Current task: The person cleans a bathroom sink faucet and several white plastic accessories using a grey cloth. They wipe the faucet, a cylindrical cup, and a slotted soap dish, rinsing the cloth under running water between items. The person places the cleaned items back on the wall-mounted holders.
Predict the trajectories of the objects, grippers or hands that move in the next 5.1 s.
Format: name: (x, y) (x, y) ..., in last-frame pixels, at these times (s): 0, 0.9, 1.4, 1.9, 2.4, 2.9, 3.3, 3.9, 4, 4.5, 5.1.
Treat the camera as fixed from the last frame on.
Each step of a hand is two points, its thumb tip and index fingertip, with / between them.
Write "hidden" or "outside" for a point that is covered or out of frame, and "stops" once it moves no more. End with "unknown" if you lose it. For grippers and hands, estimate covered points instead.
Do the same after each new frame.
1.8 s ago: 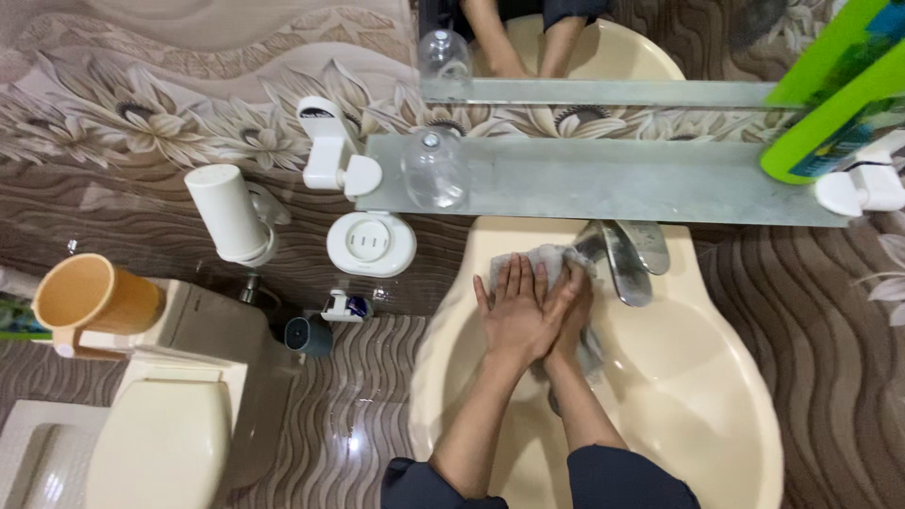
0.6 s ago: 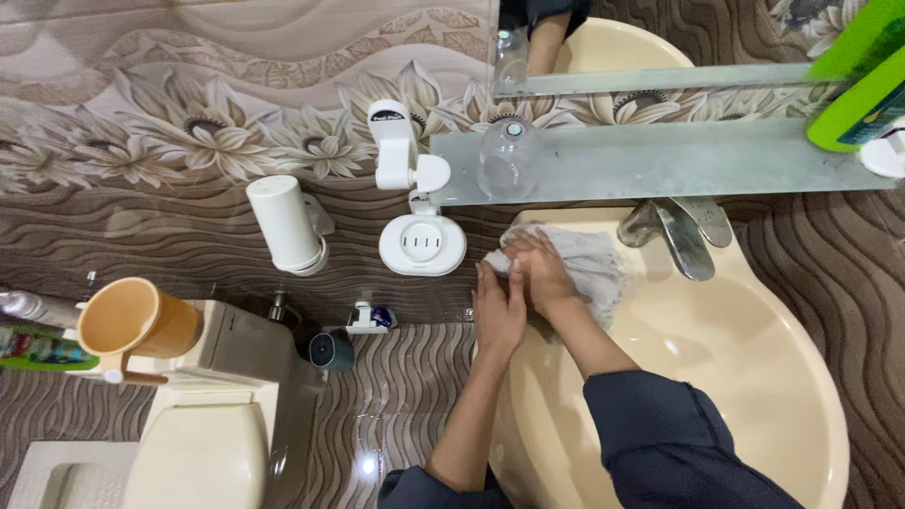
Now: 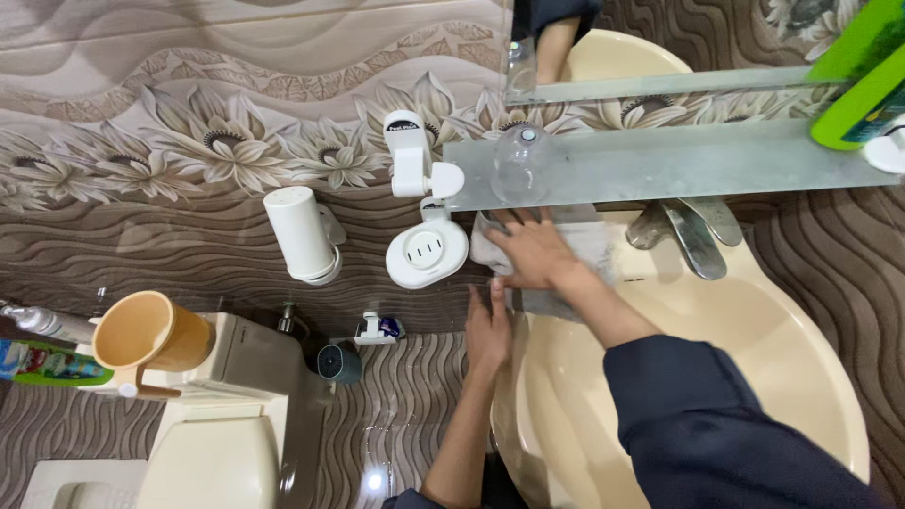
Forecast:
grey cloth: (573, 252) (557, 259) (566, 283) (613, 268) (658, 290) (714, 313) (760, 307) (724, 276) (730, 275) (711, 231) (717, 243)
left hand: (496, 283)/(468, 287) (446, 258)/(421, 261) (473, 251)/(482, 249) (587, 259)/(537, 224) (637, 267)/(591, 234) (698, 298)/(639, 257) (724, 288)/(680, 254) (732, 260)/(661, 225) (739, 263)/(674, 220) (773, 262)/(709, 217) (803, 291)/(724, 238)
right hand: (502, 288)/(493, 238) (497, 311)/(501, 265) (512, 304)/(514, 285) (541, 258)/(545, 216) (602, 264)/(610, 225) (645, 301)/(646, 253) (679, 272)/(685, 241) (632, 261)/(638, 225) (639, 255)/(646, 218) (679, 227)/(695, 211) (704, 239)/(711, 246)

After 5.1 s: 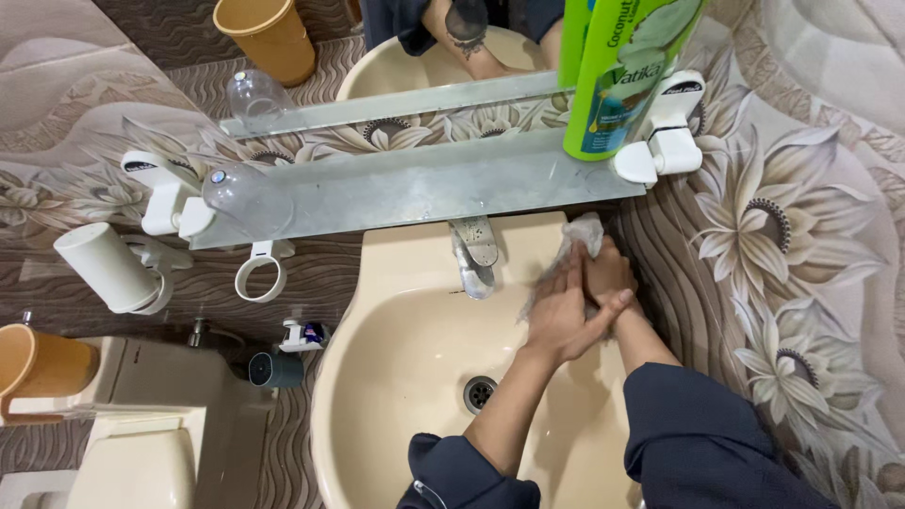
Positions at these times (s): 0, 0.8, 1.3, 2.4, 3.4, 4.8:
grey cloth: (577, 246) (600, 322) (595, 325) (584, 273) (600, 316) (582, 288)
left hand: (627, 299)/(571, 242) (545, 299)/(518, 256) (531, 311)/(517, 254) (544, 325)/(504, 243) (544, 325)/(533, 256) (534, 318)/(521, 292)
right hand: (576, 242)/(594, 248) (580, 283)/(614, 274) (571, 282)/(612, 260) (516, 254)/(518, 222) (576, 302)/(597, 260) (531, 263)/(530, 249)

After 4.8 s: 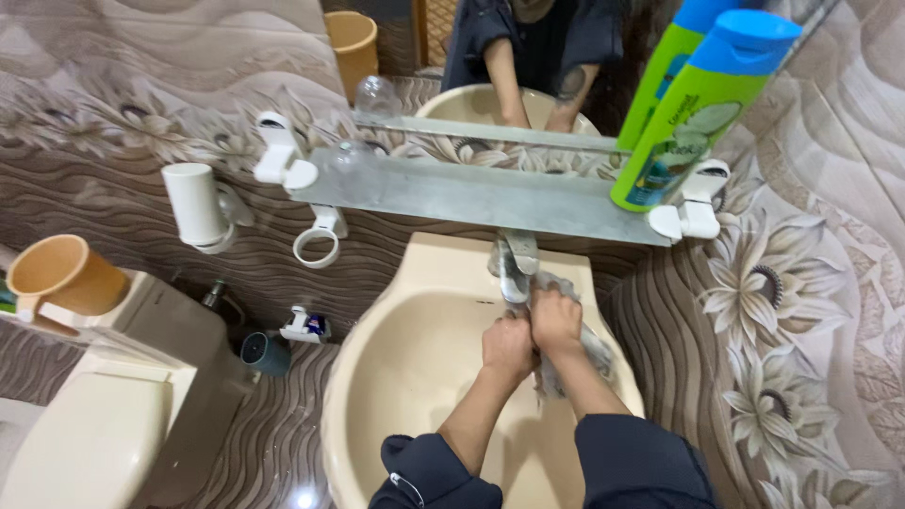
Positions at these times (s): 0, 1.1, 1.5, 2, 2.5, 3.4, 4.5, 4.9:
grey cloth: (577, 336) (425, 337) (417, 332) (428, 355) (451, 379) (460, 356) (443, 406) (482, 485)
clear plastic cup: (355, 173) (355, 173) (404, 188) (437, 274) (462, 311) (462, 300) (474, 313) (470, 341)
left hand: (530, 353)/(522, 327) (405, 228)/(362, 183) (443, 215)/(399, 146) (452, 261)/(469, 251) (490, 327)/(503, 278) (477, 288)/(488, 271) (510, 312)/(521, 292) (497, 347)/(524, 314)
right hand: (536, 303)/(538, 291) (425, 297)/(478, 279) (411, 303)/(471, 270) (410, 369)/(494, 309) (430, 409)/(501, 338) (444, 374)/(482, 326) (436, 368)/(453, 350) (481, 374)/(480, 356)

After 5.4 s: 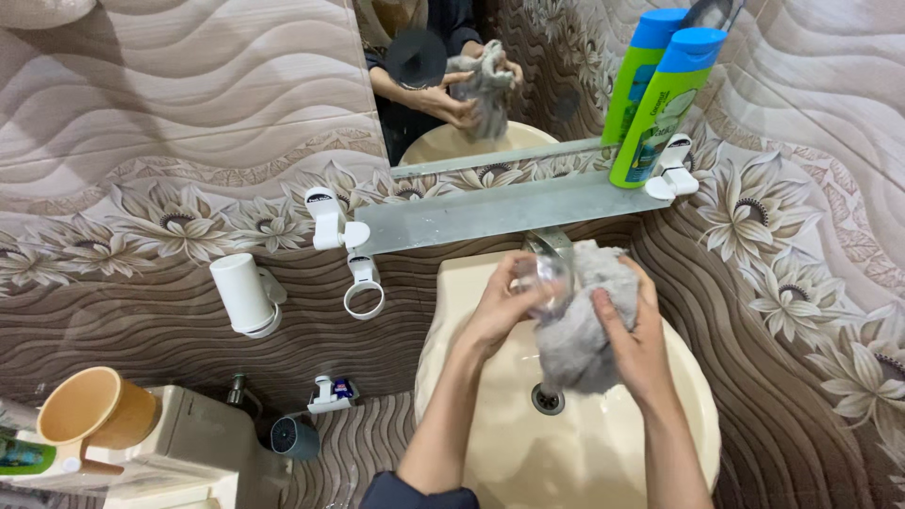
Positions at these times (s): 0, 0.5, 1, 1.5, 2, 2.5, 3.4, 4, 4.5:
grey cloth: (583, 322) (558, 332) (564, 366) (558, 344) (570, 313) (579, 349) (608, 312) (619, 361) (589, 351)
clear plastic cup: (542, 283) (547, 279) (558, 298) (556, 295) (556, 302) (555, 308) (582, 271) (619, 292) (565, 291)
left hand: (552, 287)/(540, 260) (558, 265)/(537, 286) (547, 259)/(545, 302) (557, 259)/(540, 294) (560, 254)/(540, 294) (481, 259)/(509, 308) (577, 308)/(591, 300) (573, 297)/(586, 302) (580, 331)/(546, 281)
right hand: (598, 294)/(605, 266) (573, 316)/(581, 266) (608, 278)/(574, 274) (588, 284)/(581, 273) (551, 318)/(582, 282) (580, 335)/(590, 267) (588, 270)/(620, 249) (615, 289)/(603, 279) (602, 283)/(595, 284)

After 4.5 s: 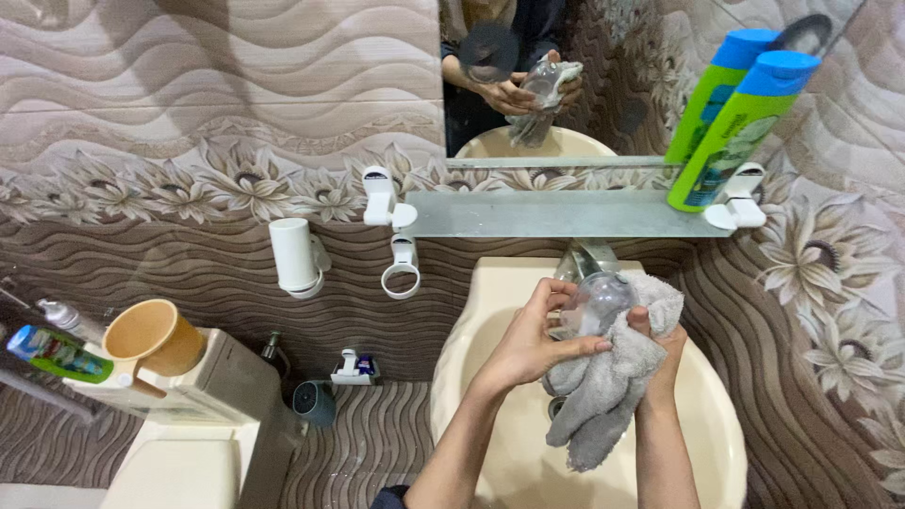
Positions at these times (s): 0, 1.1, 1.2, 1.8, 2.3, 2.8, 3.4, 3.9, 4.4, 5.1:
grey cloth: (611, 375) (468, 290) (467, 290) (573, 257) (591, 183) (583, 187) (543, 185) (543, 185) (543, 185) (578, 195)
clear plastic cup: (594, 307) (455, 205) (456, 204) (447, 196) stops
white cylindrical cup: (294, 253) (294, 253) (294, 253) (294, 253) (294, 253) (294, 253) (277, 242) (314, 247) (348, 237) (524, 267)
left hand: (601, 348)/(575, 293) (464, 231)/(437, 194) (465, 233)/(435, 194) (524, 256)/(512, 209) (582, 237)/(584, 192) (519, 236)/(530, 195) (312, 258)/(283, 225) (311, 265)/(280, 236) (342, 257)/(311, 211) (538, 296)/(503, 241)
right hand: (633, 305)/(626, 305) (449, 239)/(465, 235) (448, 239)/(464, 236) (590, 193)/(625, 206) (599, 193)/(646, 175) (529, 213)/(539, 180) (321, 253)/(315, 217) (305, 257)/(324, 231) (339, 256)/(372, 225) (586, 208)/(616, 222)

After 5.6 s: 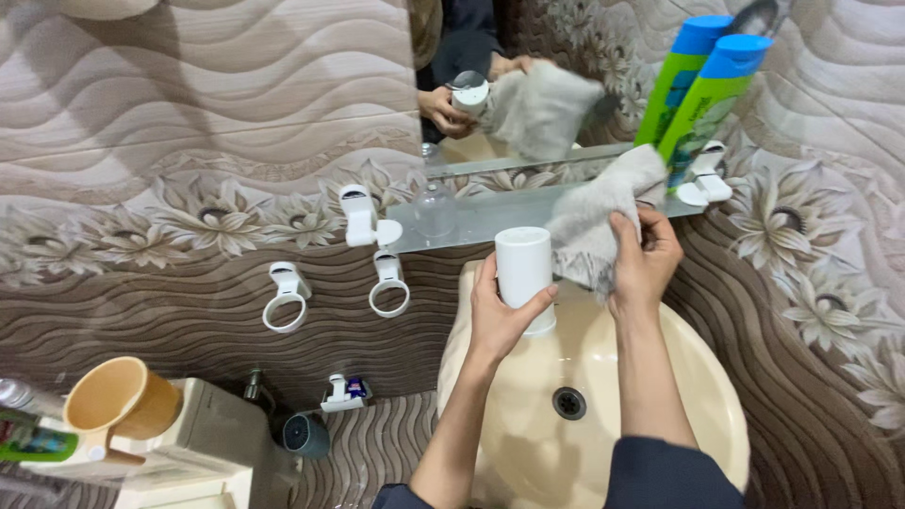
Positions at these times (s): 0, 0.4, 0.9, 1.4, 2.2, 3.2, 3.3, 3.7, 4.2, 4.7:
grey cloth: (601, 219) (605, 273) (621, 306) (622, 322) (620, 340) (655, 364) (655, 367) (653, 355) (656, 324) (660, 324)
white cylindrical cup: (525, 276) (562, 292) (588, 314) (592, 316) (586, 288) (619, 329) (620, 319) (654, 304) (651, 283) (633, 272)
left hand: (558, 290)/(512, 245) (587, 313)/(564, 257) (595, 334)/(594, 291) (600, 343)/(599, 293) (619, 315)/(570, 259) (635, 329)/(639, 300) (604, 287)/(601, 263) (594, 291)/(568, 269) (625, 330)/(638, 328) (593, 289)/(615, 281)
right hand: (614, 218)/(624, 211) (599, 314)/(616, 272) (626, 301)/(634, 257) (647, 287)/(639, 257) (636, 338)/(660, 290) (668, 345)/(669, 273) (644, 374)/(667, 272) (657, 333)/(677, 289) (696, 308)/(687, 284) (694, 307)/(694, 284)

